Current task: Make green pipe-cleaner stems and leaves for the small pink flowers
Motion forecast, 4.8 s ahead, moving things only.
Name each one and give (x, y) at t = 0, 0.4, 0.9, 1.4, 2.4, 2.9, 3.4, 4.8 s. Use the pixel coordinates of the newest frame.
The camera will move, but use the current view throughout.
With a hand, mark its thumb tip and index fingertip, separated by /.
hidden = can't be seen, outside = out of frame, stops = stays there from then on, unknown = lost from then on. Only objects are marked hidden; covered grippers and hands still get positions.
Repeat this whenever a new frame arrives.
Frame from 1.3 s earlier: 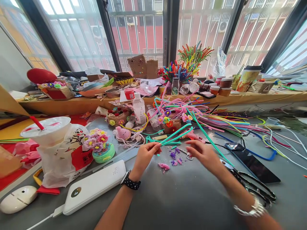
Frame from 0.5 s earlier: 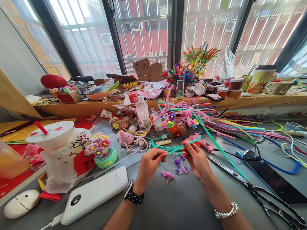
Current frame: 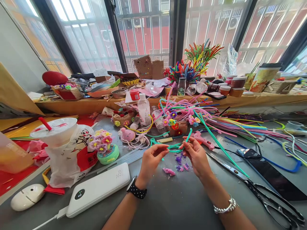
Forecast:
green pipe-cleaner stem with leaves: (179, 146) (170, 145) (170, 146) (169, 147) (195, 147) (179, 153) (177, 149) (168, 146)
left hand: (168, 151)/(169, 147) (166, 149)/(163, 140) (164, 148)/(163, 139) (164, 148)/(163, 140) (162, 152)/(165, 149) (170, 151)/(174, 152) (175, 157)/(178, 153) (168, 150)/(171, 150)
right hand: (184, 142)/(183, 139) (178, 148)/(174, 146) (175, 152)/(170, 149) (175, 152)/(169, 148) (194, 139)/(194, 139) (176, 152)/(177, 154) (177, 151)/(176, 153) (173, 152)/(173, 154)

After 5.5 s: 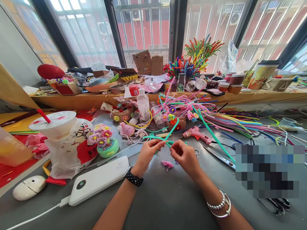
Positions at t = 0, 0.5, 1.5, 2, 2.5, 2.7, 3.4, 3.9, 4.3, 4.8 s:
green pipe-cleaner stem with leaves: (167, 140) (167, 141) (172, 148) (171, 150) (170, 147) (171, 147) (175, 142) (171, 142) (170, 143) (167, 142)
left hand: (167, 143)/(167, 144) (166, 142)/(166, 147) (171, 149)/(169, 154) (170, 147)/(170, 152) (166, 145)/(167, 142) (166, 145)/(165, 141) (169, 148)/(171, 148) (169, 146)/(170, 144) (170, 146)/(172, 149) (166, 143)/(166, 143)
right hand: (172, 150)/(172, 152) (171, 151)/(172, 153) (179, 142)/(169, 140) (181, 143)/(166, 143) (170, 150)/(164, 140) (170, 150)/(165, 143) (175, 145)/(172, 146) (173, 147)/(170, 151) (172, 147)/(170, 156) (172, 149)/(169, 151)

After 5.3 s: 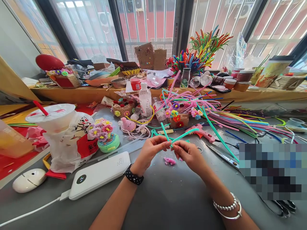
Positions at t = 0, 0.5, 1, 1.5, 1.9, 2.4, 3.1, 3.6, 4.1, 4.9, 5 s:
green pipe-cleaner stem with leaves: (172, 141) (172, 141) (172, 145) (174, 147) (178, 146) (178, 143) (178, 144) (171, 139) (179, 147) stops
left hand: (171, 143)/(171, 145) (171, 143)/(167, 136) (171, 145)/(166, 138) (175, 148)/(166, 141) (176, 149)/(170, 141) (180, 147)/(178, 144) (179, 146)/(178, 148) (170, 140)/(172, 143) (178, 146)/(179, 152) (178, 149)/(176, 148) (177, 149)/(176, 148)
right hand: (174, 146)/(172, 153) (173, 146)/(171, 153) (178, 145)/(171, 137) (175, 143)/(176, 143) (177, 143)/(178, 148) (181, 139)/(182, 145) (181, 139)/(183, 146) (181, 143)/(177, 139) (182, 143)/(179, 141) (178, 146)/(174, 145) (178, 145)/(174, 145)

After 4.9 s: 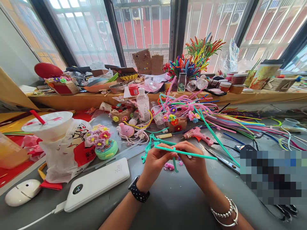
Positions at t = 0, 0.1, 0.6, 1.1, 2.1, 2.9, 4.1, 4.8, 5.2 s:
green pipe-cleaner stem with leaves: (177, 151) (176, 151) (174, 150) (164, 142) (169, 153) (169, 153) (169, 153) (170, 151) (171, 150)
left hand: (176, 154)/(174, 154) (175, 154)/(174, 153) (172, 151)/(172, 152) (161, 141)/(161, 142) (167, 147)/(166, 149) (168, 149)/(169, 148) (171, 151)/(172, 149) (173, 151)/(174, 150) (172, 151)/(176, 145)
right hand: (176, 151)/(172, 150) (176, 150)/(172, 150) (171, 154)/(168, 155) (183, 145)/(183, 136) (175, 153)/(168, 148) (175, 157)/(167, 148) (175, 155)/(170, 151) (176, 152)/(171, 152) (176, 151)/(172, 151)

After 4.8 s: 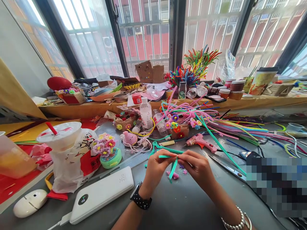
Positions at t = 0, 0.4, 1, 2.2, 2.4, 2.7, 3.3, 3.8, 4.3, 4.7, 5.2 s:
green pipe-cleaner stem with leaves: (174, 159) (175, 158) (176, 157) (179, 155) (175, 153) (174, 152) (174, 155) (176, 155) stops
left hand: (177, 159)/(178, 158) (176, 159)/(180, 153) (174, 158)/(180, 152) (175, 160)/(180, 154) (173, 157)/(175, 151) (174, 157)/(173, 149) (175, 157)/(171, 146) (177, 158)/(173, 147) (178, 159)/(174, 149) (178, 159)/(173, 150) (179, 163)/(173, 157)
right hand: (180, 160)/(175, 160) (180, 159)/(176, 159) (180, 158)/(176, 160) (181, 155)/(179, 155) (182, 159)/(175, 151) (181, 157)/(173, 148) (181, 157)/(173, 153) (180, 157)/(175, 159) (181, 156)/(174, 153) (180, 156)/(177, 155) (181, 155)/(178, 156)

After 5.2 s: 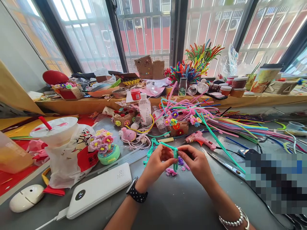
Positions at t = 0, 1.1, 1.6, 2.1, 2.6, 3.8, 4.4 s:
green pipe-cleaner stem with leaves: (175, 153) (173, 166) (173, 160) (170, 168) (171, 161) (173, 158) (174, 155)
left hand: (178, 160)/(172, 154) (174, 165)/(176, 166) (173, 160)/(175, 157) (169, 156)/(167, 144) (170, 157)/(174, 157) (174, 158)/(174, 160) (176, 156)/(175, 156)
right hand: (179, 152)/(176, 153) (176, 166)/(175, 167) (175, 161)/(177, 161) (173, 170)/(174, 169) (172, 163)/(172, 164) (177, 156)/(174, 156) (177, 153)/(176, 155)

